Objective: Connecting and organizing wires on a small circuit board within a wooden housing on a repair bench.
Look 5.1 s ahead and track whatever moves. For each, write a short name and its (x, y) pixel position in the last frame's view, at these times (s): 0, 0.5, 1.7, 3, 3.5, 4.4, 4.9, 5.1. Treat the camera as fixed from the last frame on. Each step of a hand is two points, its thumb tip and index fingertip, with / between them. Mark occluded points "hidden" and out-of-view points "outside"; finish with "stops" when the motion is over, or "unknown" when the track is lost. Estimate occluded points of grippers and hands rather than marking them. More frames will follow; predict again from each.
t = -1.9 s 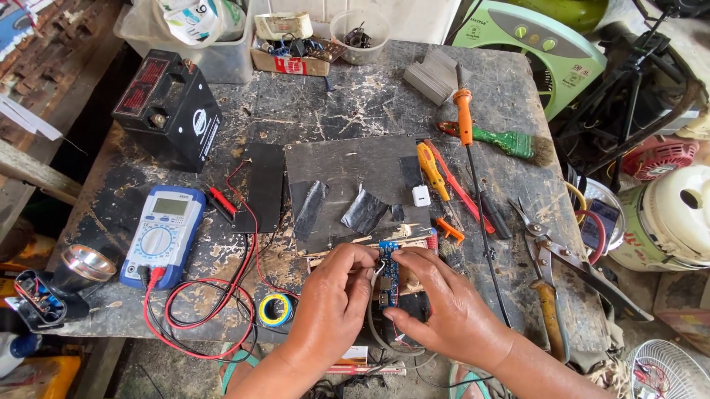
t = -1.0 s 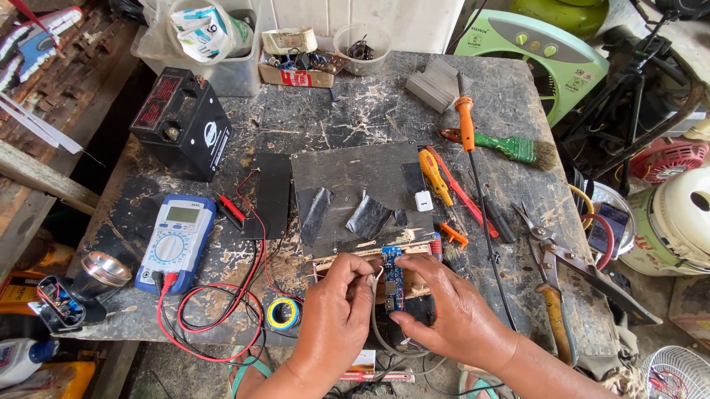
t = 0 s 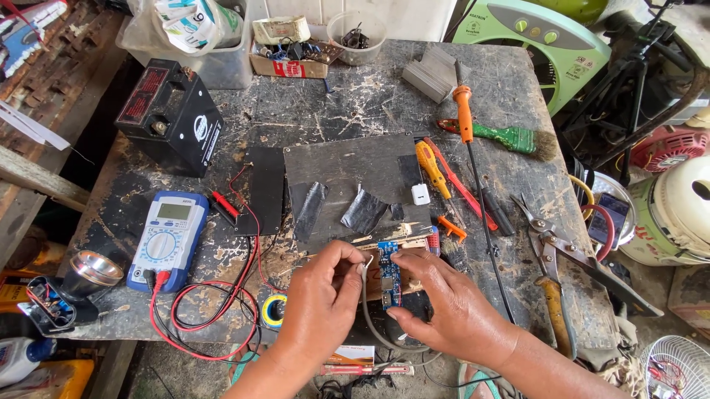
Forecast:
grey cable with white wire end: (369, 323) (368, 324) (368, 327) (376, 326) (373, 327) (390, 314) (408, 322) (396, 336)
left hand: (359, 269)/(363, 270) (357, 275)/(366, 272) (356, 273)/(363, 275) (362, 276)/(367, 281) (360, 275)/(365, 277) (378, 320)/(384, 306) (365, 313)/(359, 308) (389, 335)/(379, 332)
right hand: (391, 310)/(392, 255) (389, 311)/(388, 265) (381, 314)/(388, 257) (387, 303)/(384, 253) (394, 287)/(388, 245) (398, 322)/(398, 326) (406, 335)/(403, 326) (397, 346)/(395, 339)

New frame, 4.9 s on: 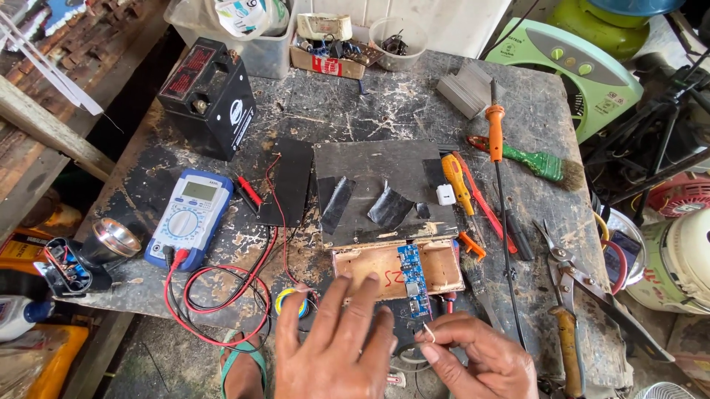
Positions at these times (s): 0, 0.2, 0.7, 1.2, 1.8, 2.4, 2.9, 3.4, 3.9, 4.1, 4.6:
grey cable with white wire end: (428, 335) (416, 347) (424, 377) (431, 375) (410, 339) (400, 334) (404, 347) (399, 344) (404, 339) (390, 315) (389, 372)
left hand: (391, 321)/(385, 314) (410, 345)/(398, 341) (419, 376)/(422, 363) (426, 381)/(424, 378) (410, 342)/(407, 349) (401, 340)/(400, 338) (403, 347)/(399, 354) (403, 345)/(398, 354) (409, 340)/(407, 346) (403, 312)/(401, 314) (402, 294)/(396, 297)
right hand: (425, 348)/(422, 338) (415, 358)/(415, 351) (421, 386)/(431, 386) (438, 381)/(435, 366) (426, 348)/(424, 346) (421, 350)/(418, 341) (429, 351)/(422, 347) (424, 351)/(419, 345) (427, 328)/(420, 320) (442, 300)/(435, 294) (453, 279)/(447, 275)

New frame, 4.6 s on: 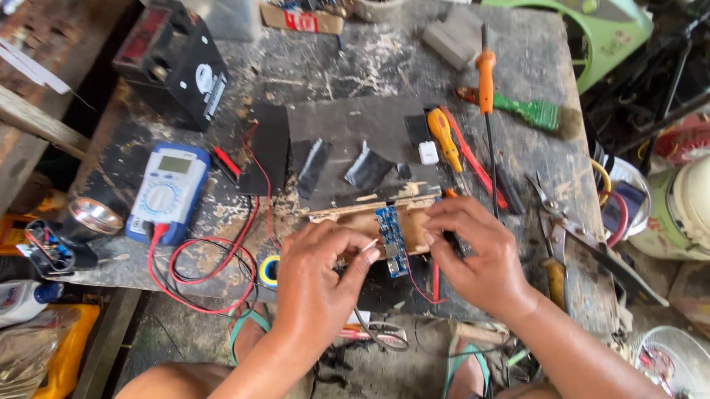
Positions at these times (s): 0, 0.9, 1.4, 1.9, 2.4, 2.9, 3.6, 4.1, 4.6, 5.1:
grey cable with white wire end: (365, 326) (362, 255) (370, 262) (369, 262) (357, 328) (358, 329) (361, 327) (363, 320) stops
left hand: (377, 251)/(372, 254) (373, 251)/(370, 257) (371, 259)/(373, 265) (371, 261)/(371, 268) (367, 256)/(368, 259) (366, 253)/(367, 262) (370, 247)/(371, 250) (364, 239)/(367, 248) (366, 236)/(372, 241) (372, 235)/(374, 241)
right hand: (431, 234)/(426, 230) (404, 268)/(401, 255) (401, 283)/(400, 262) (400, 285)/(395, 257) (394, 277)/(398, 254) (395, 277)/(385, 251) stops

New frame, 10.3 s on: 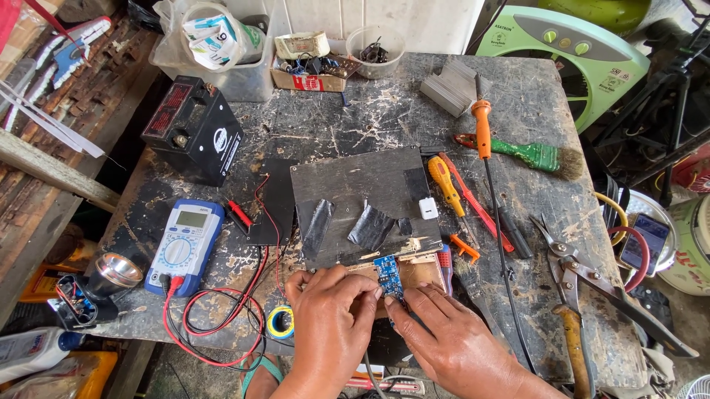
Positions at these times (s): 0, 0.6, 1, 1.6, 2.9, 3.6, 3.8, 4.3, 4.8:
grey cable with white wire end: (368, 367) (365, 379) (360, 388) (361, 387) (366, 379) (366, 378) (367, 377) (365, 382) (364, 383)

